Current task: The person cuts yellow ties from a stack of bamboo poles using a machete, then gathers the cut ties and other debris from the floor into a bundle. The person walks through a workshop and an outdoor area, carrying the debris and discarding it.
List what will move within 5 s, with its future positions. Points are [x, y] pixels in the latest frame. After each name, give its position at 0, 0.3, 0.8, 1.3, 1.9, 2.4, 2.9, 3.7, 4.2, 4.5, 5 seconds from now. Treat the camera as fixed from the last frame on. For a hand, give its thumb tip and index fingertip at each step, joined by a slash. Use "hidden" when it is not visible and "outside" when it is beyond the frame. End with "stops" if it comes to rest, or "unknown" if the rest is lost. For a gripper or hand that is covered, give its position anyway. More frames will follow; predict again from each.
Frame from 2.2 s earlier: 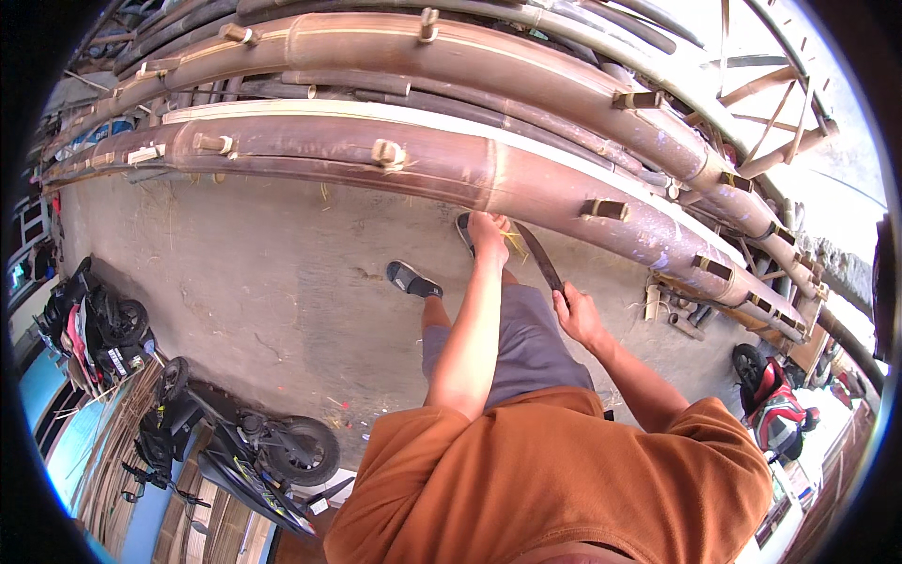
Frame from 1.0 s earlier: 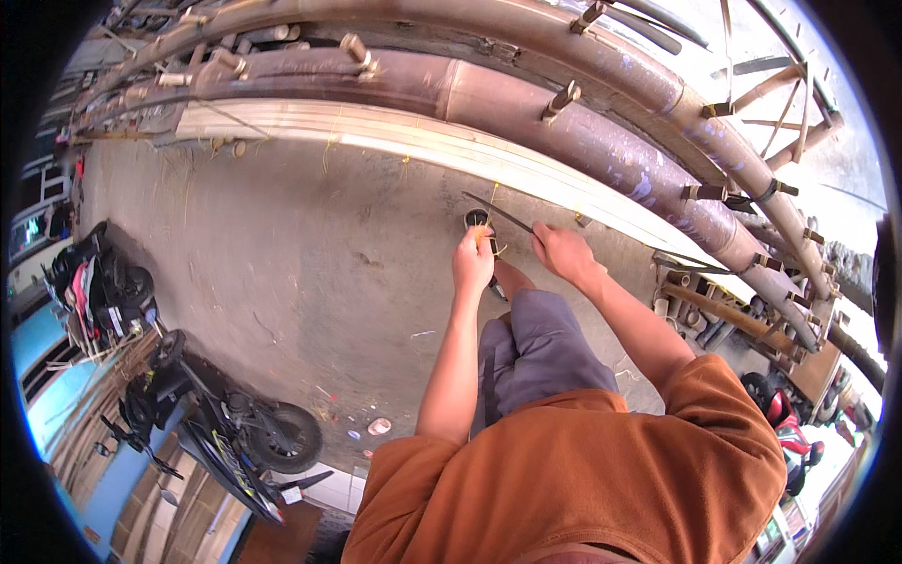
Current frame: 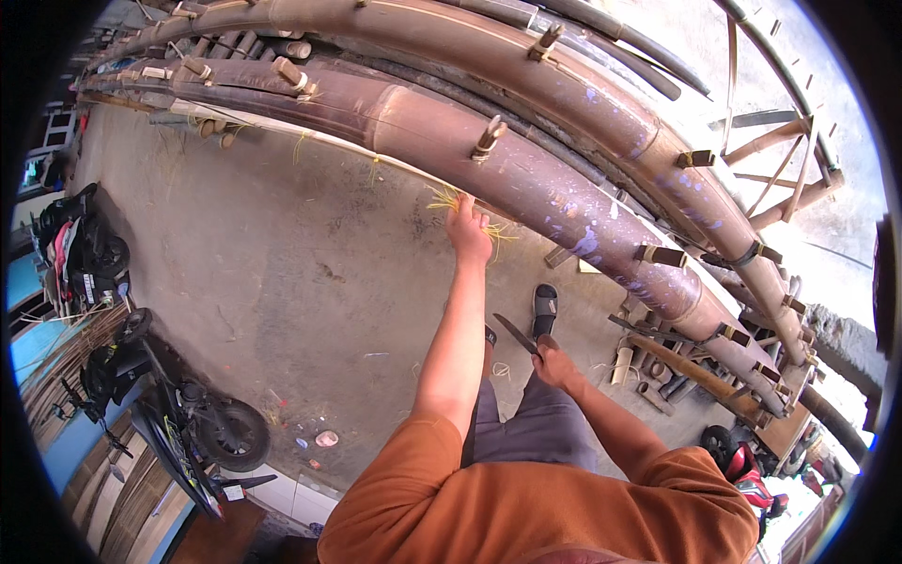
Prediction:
machete: [520, 337] [528, 308] [522, 314] [464, 243] [551, 335] [519, 271] [573, 339] [584, 321] [599, 381] [640, 390] [652, 369]
bundle of yellow ties and bamboo scraps: [462, 209] [458, 219] [439, 226] [437, 237] [513, 280] [511, 275] [517, 304] [573, 317] [631, 333] [647, 311] [613, 357]
left hand: [468, 199]/[468, 194] [472, 219]/[468, 226] [452, 227]/[452, 223] [439, 244]/[439, 242] [507, 261]/[514, 262] [509, 278]/[504, 278] [519, 293]/[523, 290] [576, 324]/[567, 322] [628, 333]/[633, 326] [650, 297]/[653, 294] [613, 365]/[614, 361]
right hand: [535, 356]/[541, 353] [543, 335]/[549, 335] [542, 343]/[550, 344] [488, 266]/[496, 266] [566, 361]/[570, 361] [542, 294]/[547, 290] [579, 370]/[584, 373] [605, 342]/[606, 338] [608, 398]/[609, 396] [645, 413]/[646, 414] [664, 392]/[666, 389]

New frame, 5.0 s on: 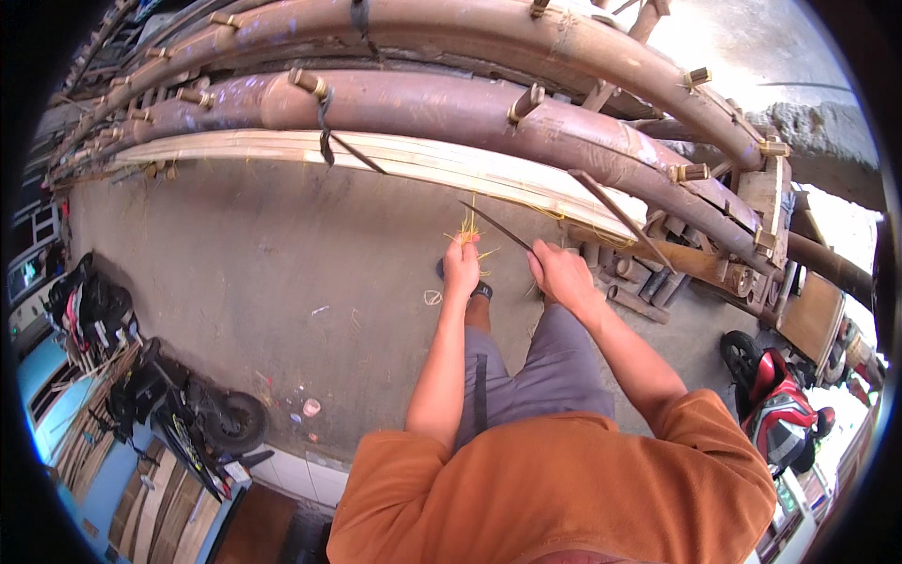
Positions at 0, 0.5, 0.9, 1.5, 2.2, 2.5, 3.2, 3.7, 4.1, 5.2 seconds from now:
machete: [502, 228] [450, 243] [541, 279] [548, 256] [555, 293] [592, 291] [617, 298] [638, 297] [642, 285] [737, 134]
bundle of yellow ties and bamboo scraps: [468, 234] [470, 250] [561, 190] [528, 265] [513, 271] [600, 246] [618, 248] [629, 248] [592, 250] [402, 395]
left hand: [469, 242]/[476, 239] [470, 255]/[470, 254] [552, 190]/[549, 186] [530, 272]/[529, 268] [508, 269]/[516, 268] [596, 239]/[603, 237] [610, 212]/[610, 204] [618, 224]/[624, 228] [590, 258]/[593, 259] [407, 400]/[408, 402]
right hand: [534, 257]/[542, 255] [485, 251]/[487, 248] [567, 303]/[570, 302] [581, 282]/[585, 279] [583, 307]/[580, 303] [609, 315]/[610, 314] [630, 323]/[631, 325] [649, 326]/[651, 329] [657, 310]/[660, 313] [750, 219]/[766, 193]

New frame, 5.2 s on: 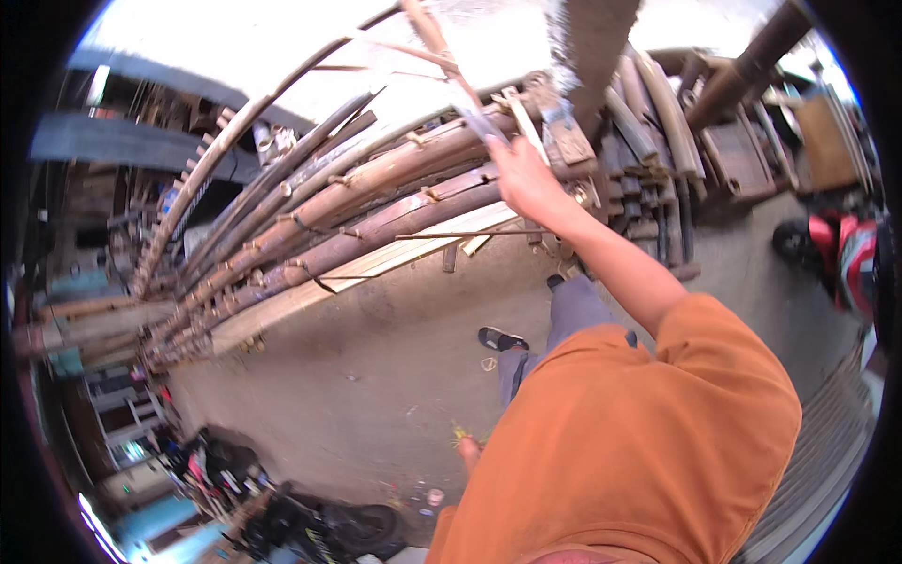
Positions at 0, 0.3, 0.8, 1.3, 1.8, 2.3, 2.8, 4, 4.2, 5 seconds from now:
machete: [481, 125] [477, 122] [469, 140] hidden hidden hidden hidden hidden hidden hidden
bundle of yellow ties and bamboo scraps: [462, 434] [426, 421] [432, 360] [551, 312] [561, 295] [563, 312] [581, 348] [468, 408] [467, 427] [495, 464]
black rubber strap: hidden hidden [595, 406] [595, 406] [595, 406] [582, 373] [557, 377] [461, 385] [455, 401] [524, 410]
left hand: [468, 437]/[468, 438] [422, 431]/[424, 431] [435, 366]/[436, 369] [561, 319]/[547, 311] [574, 305]/[558, 294] [567, 318]/[564, 312] [574, 365]/[578, 359] [464, 400]/[472, 396] [460, 415]/[464, 411] [489, 470]/[494, 467]
right hand: [506, 167]/[498, 143] [485, 162]/[489, 148] [535, 383]/[542, 373] [626, 391]/[635, 402] [614, 373]/[622, 371] [599, 345]/[609, 344] [578, 346]/[579, 345] [473, 412]/[459, 384] [470, 432]/[449, 417] [498, 358]/[490, 345]

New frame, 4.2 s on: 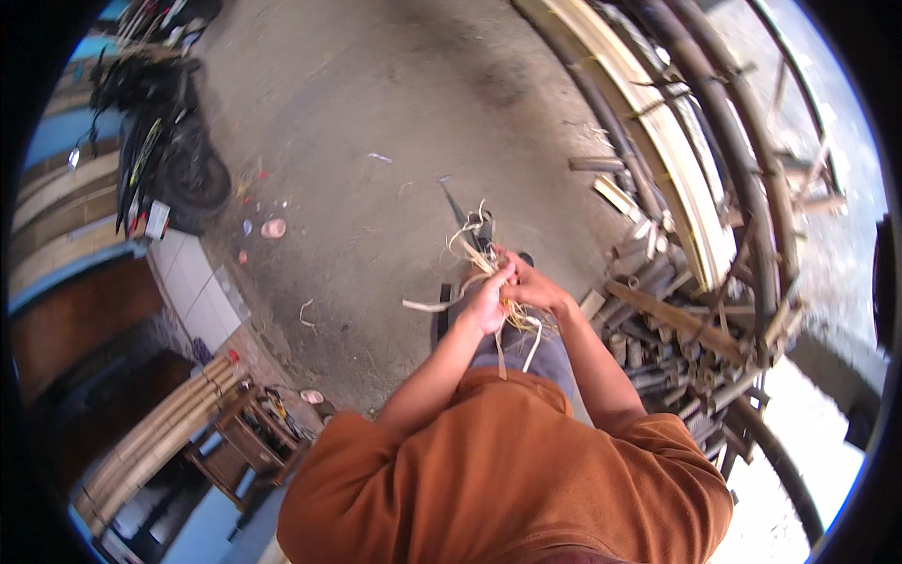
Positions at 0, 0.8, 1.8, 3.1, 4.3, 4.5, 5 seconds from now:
bundle of yellow ties and bamboo scraps: [496, 282] [376, 291] [348, 312] [321, 315] [284, 334] [292, 319] [301, 273]
black rubber strap: [465, 223] [430, 283] [411, 273] [340, 293] [309, 321] [326, 313] [335, 295]
left hand: [507, 265]/[513, 269] [362, 286]/[371, 290] [342, 315]/[348, 314] [324, 307]/[324, 297] [275, 334]/[287, 330] [278, 319]/[294, 318] [286, 267]/[300, 272]
right hand: [502, 294]/[496, 249] [481, 234]/[495, 222] [380, 263]/[373, 259] [308, 312]/[305, 298] [297, 297]/[295, 295] [338, 215]/[345, 211] [369, 188]/[371, 184]

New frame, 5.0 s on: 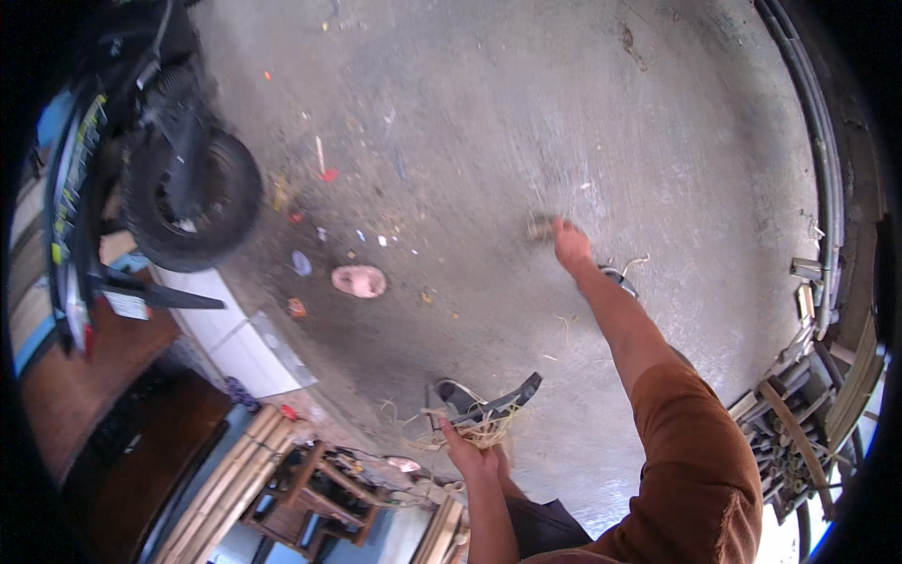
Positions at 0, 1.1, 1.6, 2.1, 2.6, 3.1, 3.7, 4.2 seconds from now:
bundle of yellow ties and bamboo scraps: [469, 429] outside [388, 1] outside hidden hidden hidden outside
black rubber strap: [490, 407] outside outside outside hidden hidden hidden outside
left hand: [441, 423]/[459, 414] outside [369, 3]/[392, 6] outside unknown
right hand: [560, 234]/[560, 226] outside outside outside unknown

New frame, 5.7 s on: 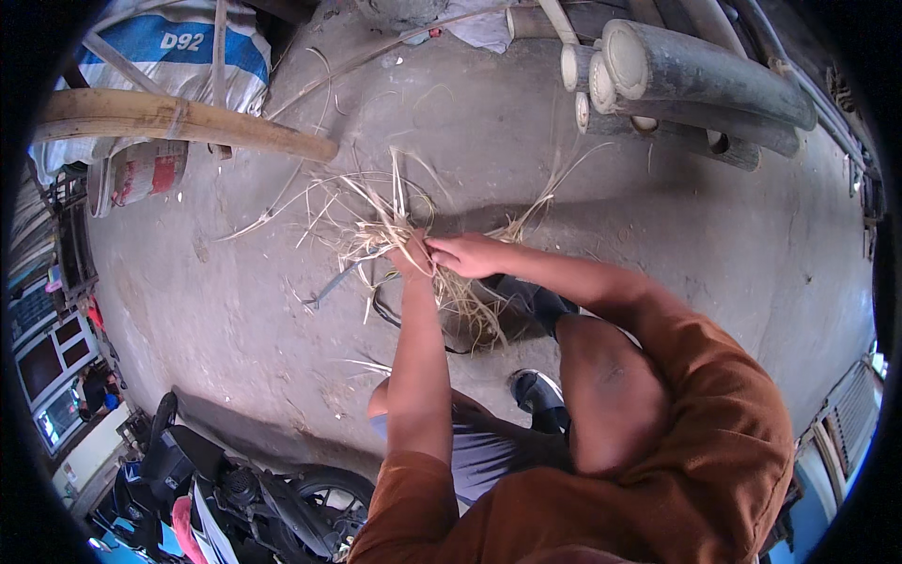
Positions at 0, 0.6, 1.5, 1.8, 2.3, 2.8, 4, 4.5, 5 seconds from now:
bundle of yellow ties and bamboo scraps: [409, 247] [403, 275] [406, 260] [398, 239] [396, 300] [359, 328] [376, 338] [356, 374] [332, 440]
black rubber strap: [369, 282] [378, 329] [382, 306] [370, 287] [377, 312] [351, 332] [375, 341] [356, 377] [341, 475]
left hand: [420, 227]/[392, 220] [417, 261]/[395, 271] [423, 299]/[412, 275] [370, 388]/[373, 392] [398, 301]/[403, 300] [351, 333]/[369, 313] [383, 335]/[383, 329] [358, 374]/[363, 357] [377, 491]/[373, 458]
right hand: [437, 260]/[433, 252] [423, 236]/[447, 187] [423, 254]/[420, 245] [408, 243]/[408, 233] [435, 304]/[407, 275] [390, 346]/[370, 307] [400, 328]/[397, 324] [398, 407]/[357, 345] [393, 449]/[310, 402]

